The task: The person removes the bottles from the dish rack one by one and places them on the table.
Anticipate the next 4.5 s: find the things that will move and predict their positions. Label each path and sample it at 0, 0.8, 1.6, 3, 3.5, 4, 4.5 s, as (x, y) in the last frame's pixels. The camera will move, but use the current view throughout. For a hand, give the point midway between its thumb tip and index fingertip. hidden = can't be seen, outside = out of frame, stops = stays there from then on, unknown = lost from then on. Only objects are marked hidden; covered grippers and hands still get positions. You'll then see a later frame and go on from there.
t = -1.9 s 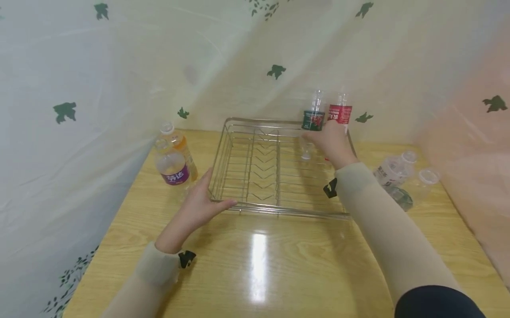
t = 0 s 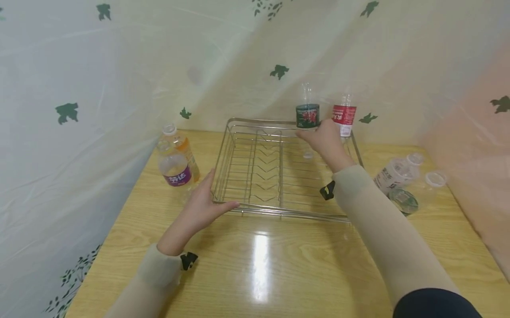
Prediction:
clear bottle with dark green and red label: (308, 118) (313, 117) (314, 136) (305, 187) (299, 205) (292, 215) (283, 216)
right hand: (304, 131) (308, 131) (311, 147) (316, 191) (311, 207) (306, 219) (306, 216)

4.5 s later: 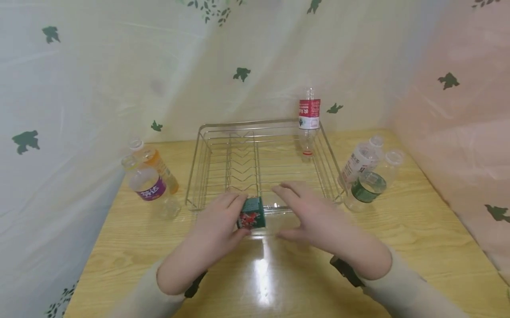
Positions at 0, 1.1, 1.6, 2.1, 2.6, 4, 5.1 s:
clear bottle with dark green and red label: (252, 213) (155, 208) (148, 215) (155, 214) stops
left hand: (250, 214) (161, 213) (156, 218) (161, 217) (161, 219) (124, 184) (230, 154)
right hand: (276, 210) (327, 182) stops

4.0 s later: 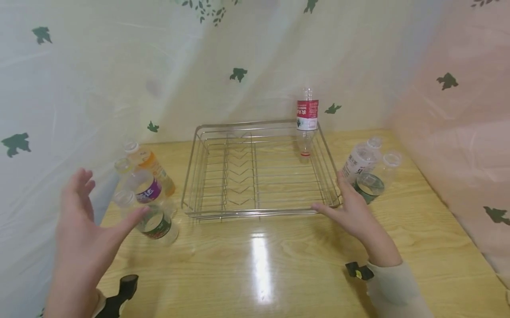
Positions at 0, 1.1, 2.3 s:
left hand: (117, 188) (227, 157) (299, 126)

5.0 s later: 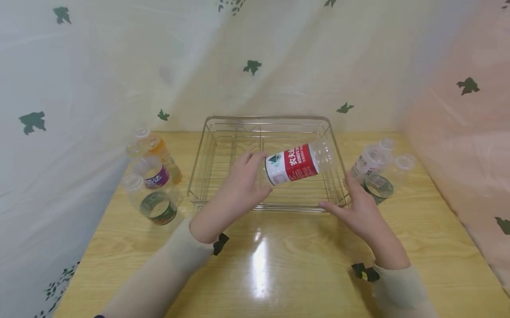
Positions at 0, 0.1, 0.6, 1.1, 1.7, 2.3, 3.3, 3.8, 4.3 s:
clear bottle with red and white label: (287, 166) (284, 171) (278, 182) (284, 195) (285, 205) (309, 207) (372, 215) (368, 215) (366, 215)
left hand: (272, 172) (268, 176) (260, 184) (263, 191) (270, 200) (227, 183) (205, 187) stops
right hand: (336, 185) (336, 185) (333, 187) (304, 200) (296, 208) (316, 211) (361, 219) (359, 218) (391, 213)

